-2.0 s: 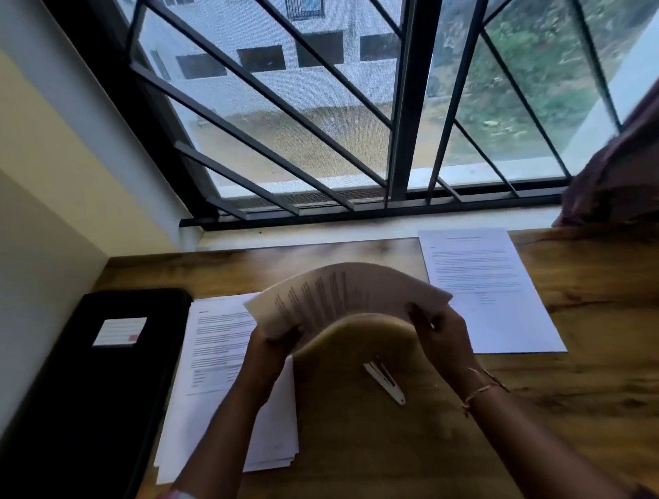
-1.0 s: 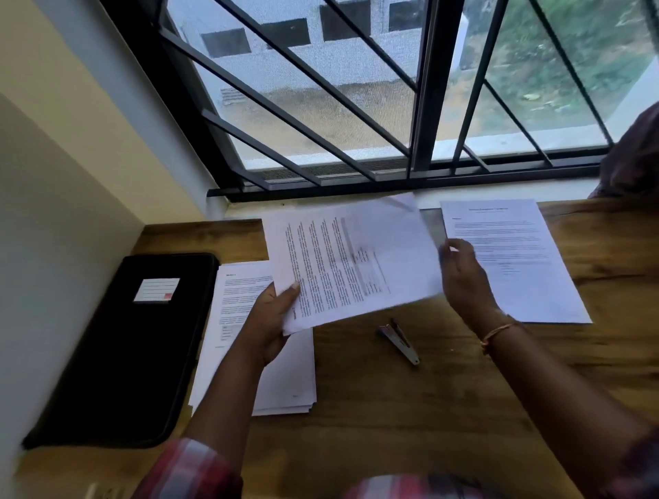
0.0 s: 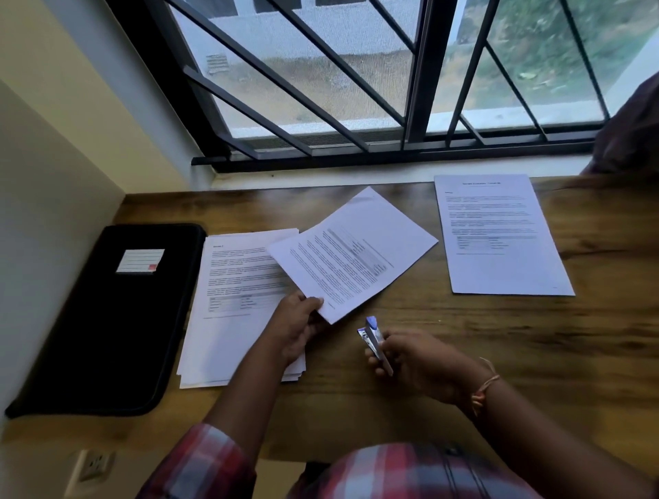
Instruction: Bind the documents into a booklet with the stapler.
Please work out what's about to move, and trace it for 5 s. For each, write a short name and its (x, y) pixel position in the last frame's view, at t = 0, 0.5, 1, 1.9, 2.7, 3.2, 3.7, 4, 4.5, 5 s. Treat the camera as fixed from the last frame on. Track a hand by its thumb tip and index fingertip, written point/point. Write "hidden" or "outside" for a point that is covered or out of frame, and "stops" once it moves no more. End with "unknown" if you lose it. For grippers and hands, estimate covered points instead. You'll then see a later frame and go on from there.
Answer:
set of printed white sheets: (350, 253) (358, 250) (355, 251) (355, 254) (351, 252) (349, 252) (314, 232) (271, 253) (266, 300) (262, 305)
small silver and blue stapler: (376, 346) (368, 341) (372, 338) (368, 339) (376, 333) (396, 308) (405, 317) stops
left hand: (322, 302)/(326, 291) (341, 304)/(341, 292) (340, 305)/(338, 291) (343, 306)/(344, 295) (340, 303)/(337, 288) (351, 319)/(341, 302) (276, 225)/(289, 226) (190, 175)/(219, 181) (216, 268)/(206, 252) (222, 279)/(217, 260)
right hand: (379, 347)/(367, 346) (371, 324)/(355, 337) (373, 320)/(356, 330) (364, 323)/(349, 330) (376, 314)/(363, 327) (391, 312)/(403, 303) (353, 207)/(368, 185) (301, 191)/(297, 187) (290, 261)/(294, 262) (295, 281)/(307, 268)

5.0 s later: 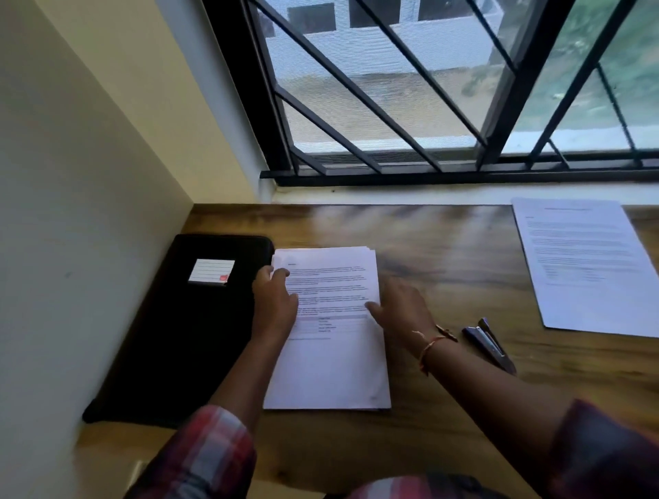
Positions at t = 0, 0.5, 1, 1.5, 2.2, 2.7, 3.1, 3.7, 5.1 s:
set of printed white sheets: (329, 324) (314, 319) stops
set of printed white sheets with a title: (587, 263) (587, 263) (585, 260) (575, 254) (636, 308) (610, 291) (589, 288) (546, 268) (474, 226)
small silver and blue stapler: (490, 346) (490, 346) (490, 346) (490, 346) (490, 346) (490, 346) (490, 346) (490, 346) (481, 356)
left hand: (293, 295)/(288, 276) (519, 300)/(495, 274) (569, 273)/(558, 275) (571, 281)/(564, 268) (570, 285)/(562, 279) (572, 308)/(553, 285) (544, 306)/(536, 295) (496, 291)/(491, 271) (449, 264)/(435, 246)
right hand: (369, 303)/(380, 289) (563, 283)/(583, 269) (580, 298)/(582, 282) (610, 303)/(653, 292) outside outside outside outside/(657, 258) (477, 333)/(464, 341)

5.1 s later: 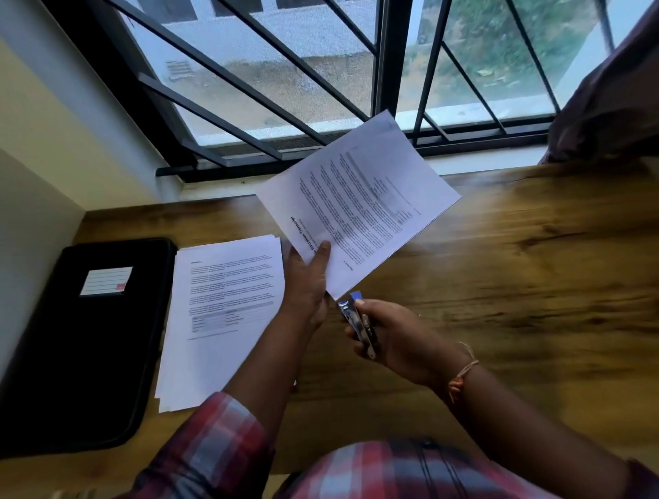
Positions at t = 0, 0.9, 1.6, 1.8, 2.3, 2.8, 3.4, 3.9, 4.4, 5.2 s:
set of printed white sheets with a title: (357, 204) (353, 214) (365, 257) (375, 258) stops
small silver and blue stapler: (358, 323) (378, 311) (401, 331) (401, 332) (404, 331) (405, 331) (404, 330) (405, 330) (403, 353) (391, 359)
left hand: (331, 242)/(319, 227) (334, 249)/(322, 236) (357, 324)/(350, 317) (366, 333)/(357, 320) (372, 339)/(357, 321) (374, 340)/(358, 324) (373, 341)/(358, 326) (367, 336)/(369, 340) (369, 334)/(369, 339) (377, 335)/(375, 338)
right hand: (353, 303)/(343, 312) (362, 284)/(353, 285) (371, 327)/(376, 322) (369, 332)/(375, 325) (372, 334)/(379, 326) (374, 332)/(382, 326) (374, 333)/(381, 328) (375, 332)/(383, 332) (403, 322)/(382, 340) (384, 328)/(370, 343)

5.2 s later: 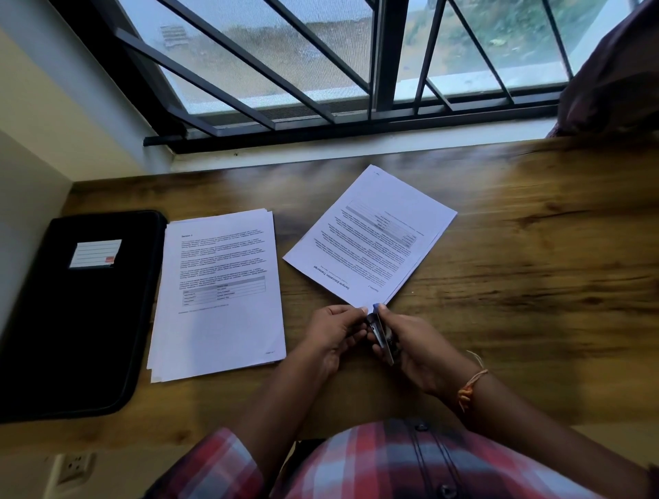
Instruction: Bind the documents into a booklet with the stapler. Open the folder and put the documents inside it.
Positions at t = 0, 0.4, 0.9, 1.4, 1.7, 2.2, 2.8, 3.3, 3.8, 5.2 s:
set of printed white sheets with a title: (371, 237) (372, 238) (372, 236) (372, 236) (372, 236) (375, 235) (396, 226) (517, 217) (273, 320) (183, 295)
small silver and blue stapler: (381, 334) (390, 331) (384, 330) (385, 330) (383, 323) (392, 326) (421, 292) (427, 295) stops
left hand: (368, 311)/(366, 314) (370, 313)/(367, 316) (366, 312)/(364, 315) (362, 309)/(363, 314) (363, 309)/(365, 314) (359, 306)/(360, 310) (348, 290)/(347, 290) (304, 209)/(317, 204) (107, 172)/(159, 186) (193, 302)/(189, 292)
right hand: (376, 304)/(361, 319) (380, 300)/(371, 314) (372, 300)/(364, 316) (370, 301)/(362, 312) (368, 300)/(361, 306) (376, 299)/(370, 311) (408, 296)/(424, 283) (430, 203)/(439, 176) (307, 225)/(304, 211) (260, 280)/(275, 254)

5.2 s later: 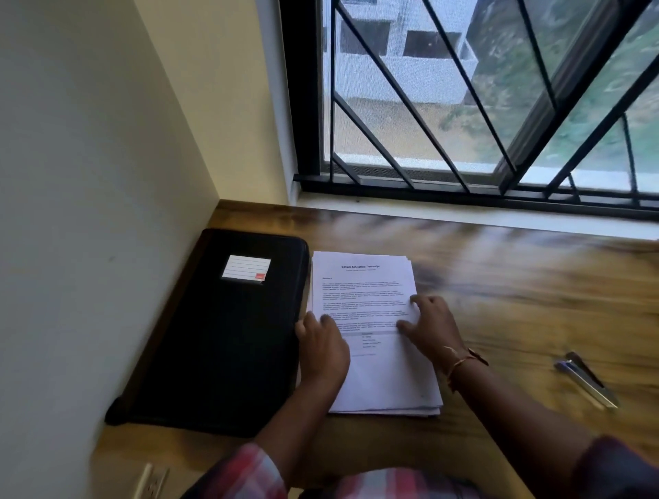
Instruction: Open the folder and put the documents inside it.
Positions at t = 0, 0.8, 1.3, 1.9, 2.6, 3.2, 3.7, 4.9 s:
set of printed white sheets with a title: (371, 327) (442, 357) stops
black zip folder with a white label: (221, 324) (221, 324) (215, 321) (355, 268) (527, 305) (538, 306) (551, 310) (559, 319)
left hand: (338, 334)/(332, 324) (297, 333)/(272, 307) (284, 340)/(278, 333) (460, 285)/(453, 276) (514, 376)/(479, 349) (500, 397)/(474, 363) (494, 397)/(482, 371) (507, 413)/(505, 405)
right hand: (401, 325)/(413, 301) (310, 319)/(311, 317) (279, 298)/(270, 312) (443, 246)/(439, 261) (595, 290)/(581, 301) (550, 405)/(542, 405) (514, 405)/(509, 400) (585, 396)/(582, 401)

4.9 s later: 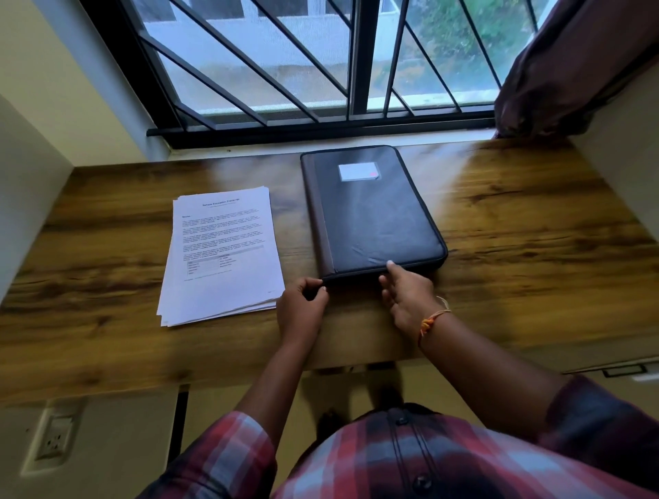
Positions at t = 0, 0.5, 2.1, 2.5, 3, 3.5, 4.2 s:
black zip folder with a white label: (371, 211) (375, 210) (347, 81) (356, 99) (354, 88) (356, 72) (356, 121)
left hand: (324, 290)/(323, 284) (401, 248)/(386, 229) (388, 117)/(339, 50) (377, 108)/(347, 60) (372, 74)/(340, 29) (358, 8)/outside outside
right hand: (388, 265)/(388, 270) (427, 246)/(434, 243) (346, 2)/outside (340, 6)/(337, 9) outside/(333, 1) (337, 20)/(335, 11) outside

